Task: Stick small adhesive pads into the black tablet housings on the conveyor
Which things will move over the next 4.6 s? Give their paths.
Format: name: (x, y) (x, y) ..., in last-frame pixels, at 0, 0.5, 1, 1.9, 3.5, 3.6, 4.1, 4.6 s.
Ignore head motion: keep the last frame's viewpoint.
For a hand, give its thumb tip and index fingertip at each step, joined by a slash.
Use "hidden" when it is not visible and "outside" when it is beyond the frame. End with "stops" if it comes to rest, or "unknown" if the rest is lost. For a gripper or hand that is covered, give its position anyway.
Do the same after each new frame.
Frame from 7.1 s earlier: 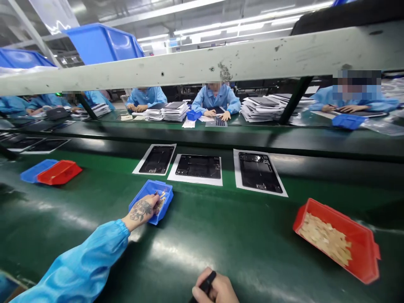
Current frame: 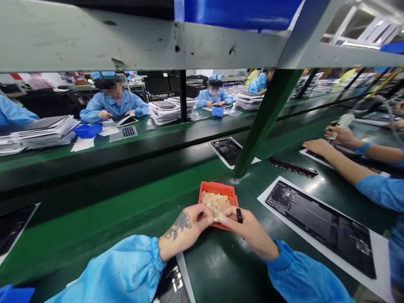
black tweezers: (239, 216) (248, 216) (246, 222) (247, 216) (246, 223) (245, 224) (237, 230) (228, 236)
small adhesive pad with tan backing: (217, 217) (226, 216) (225, 220) (225, 216) (225, 217) (225, 217) (200, 222) (126, 275)
left hand: (215, 218)/(210, 224) (228, 213)/(224, 219) (227, 217)/(223, 223) (226, 215)/(222, 219) (223, 214)/(227, 220) (224, 216)/(226, 222) (200, 217)/(200, 207) (119, 272)/(133, 256)
right hand: (220, 216)/(222, 221) (228, 213)/(231, 223) (226, 218)/(229, 227) (227, 214)/(229, 224) (229, 216)/(225, 222) (229, 217)/(226, 225) (234, 209)/(229, 206) (238, 216)/(216, 230)

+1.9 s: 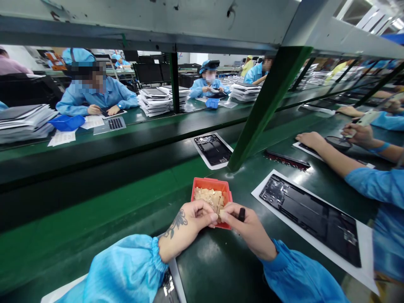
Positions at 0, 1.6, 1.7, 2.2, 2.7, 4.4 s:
black tweezers: (242, 215) (241, 223) (240, 223) (231, 230) (221, 239) outside
small adhesive pad with tan backing: (219, 215) (218, 216) (219, 216) (191, 223) (106, 288) hidden
left hand: (220, 215)/(216, 219) (217, 213)/(220, 220) (217, 215)/(219, 221) (191, 218)/(192, 205) (97, 287)/(114, 265) outside
right hand: (221, 213)/(223, 223) (223, 215)/(218, 221) (223, 216)/(219, 225) (228, 206)/(223, 203) (233, 218)/(208, 231) (95, 299)/(101, 295)

